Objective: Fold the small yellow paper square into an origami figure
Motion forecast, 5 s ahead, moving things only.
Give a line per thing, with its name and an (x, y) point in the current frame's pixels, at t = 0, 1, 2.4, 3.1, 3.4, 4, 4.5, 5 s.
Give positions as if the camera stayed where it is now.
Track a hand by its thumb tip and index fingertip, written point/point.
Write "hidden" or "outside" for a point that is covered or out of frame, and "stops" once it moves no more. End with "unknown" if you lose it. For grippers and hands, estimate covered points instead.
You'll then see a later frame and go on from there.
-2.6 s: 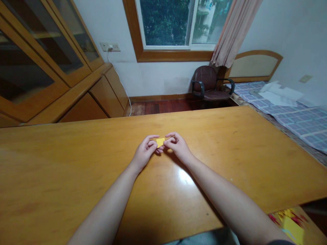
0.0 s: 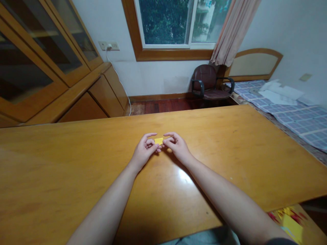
small folded yellow paper: (159, 141) (161, 144) (163, 141) (163, 142) (164, 143) (164, 145) (164, 146) (166, 153)
left hand: (159, 145)/(156, 135) (158, 145)/(158, 141) (159, 142)/(158, 143) (160, 144)/(160, 146) (161, 145)/(161, 149) (161, 147)/(160, 149) (162, 148)/(160, 151) (163, 155)/(162, 159)
right hand: (164, 141)/(165, 136) (166, 143)/(165, 143) (165, 141)/(165, 137) (165, 141)/(166, 135) (165, 141)/(167, 135) (165, 144)/(167, 137) (165, 146)/(166, 140) (166, 152)/(167, 146)

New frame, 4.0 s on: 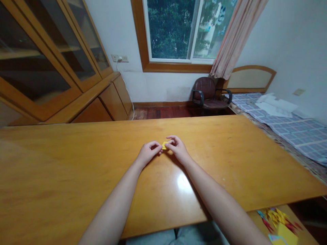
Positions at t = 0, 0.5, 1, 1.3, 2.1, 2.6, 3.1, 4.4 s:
small folded yellow paper: (165, 146) (165, 146) (166, 152) (166, 157) (166, 156) (166, 154) (162, 146) (164, 145)
left hand: (162, 147)/(161, 149) (163, 148)/(161, 151) (163, 154)/(162, 158) (164, 163)/(162, 165) (163, 158)/(162, 161) (163, 157)/(161, 161) (161, 151)/(161, 153) (161, 151)/(161, 153)
right hand: (166, 144)/(168, 139) (166, 146)/(167, 141) (167, 151)/(168, 147) (167, 157)/(168, 152) (167, 155)/(168, 150) (167, 152)/(168, 149) (162, 147)/(162, 151) (165, 145)/(167, 150)

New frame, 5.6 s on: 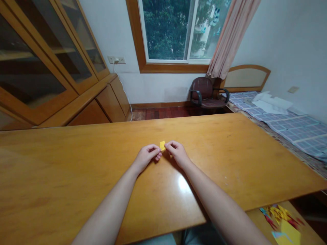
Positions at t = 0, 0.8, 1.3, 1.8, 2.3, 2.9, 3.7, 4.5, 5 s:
left hand: (161, 150)/(160, 153) (158, 148)/(160, 145) (158, 146)/(157, 146) (160, 147)/(157, 146) (159, 146)/(158, 148) (163, 151)/(163, 153) (162, 149)/(161, 153) (163, 150)/(160, 152) (158, 144)/(158, 148)
right hand: (165, 145)/(167, 150) (165, 144)/(167, 150) (167, 143)/(167, 147) (164, 147)/(163, 145) (164, 148)/(163, 147) (164, 147)/(165, 142) (165, 146)/(165, 143) (165, 146)/(166, 142) (163, 148)/(164, 147)

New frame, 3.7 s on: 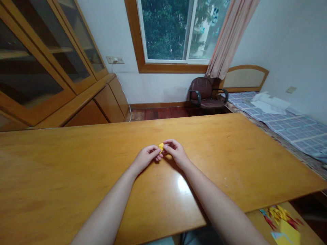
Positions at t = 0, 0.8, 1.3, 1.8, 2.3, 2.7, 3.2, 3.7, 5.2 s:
left hand: (162, 151)/(161, 155) (162, 151)/(160, 153) (157, 146)/(157, 149) (160, 148)/(159, 150) (159, 149)/(159, 152) (158, 147)/(158, 150) (158, 148)/(157, 150) (157, 148)/(158, 151) (159, 147)/(158, 147)
right hand: (164, 147)/(165, 144) (164, 147)/(165, 143) (162, 149)/(164, 149) (162, 148)/(163, 149) (163, 147)/(164, 151) (161, 149)/(162, 152) (162, 150)/(161, 150) (162, 150)/(159, 151) (161, 149)/(162, 150)

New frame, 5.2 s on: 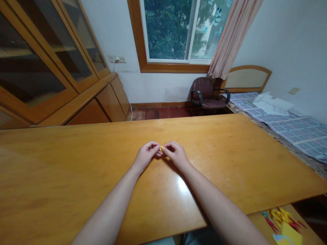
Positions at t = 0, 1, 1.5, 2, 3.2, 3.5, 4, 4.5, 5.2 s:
left hand: (161, 147)/(160, 147) (162, 149)/(161, 152) (163, 150)/(160, 151) (163, 150)/(160, 150) (164, 151)/(163, 154) (164, 151)/(163, 154) stops
right hand: (162, 149)/(163, 150) (164, 149)/(165, 149) (165, 148)/(165, 144) stops

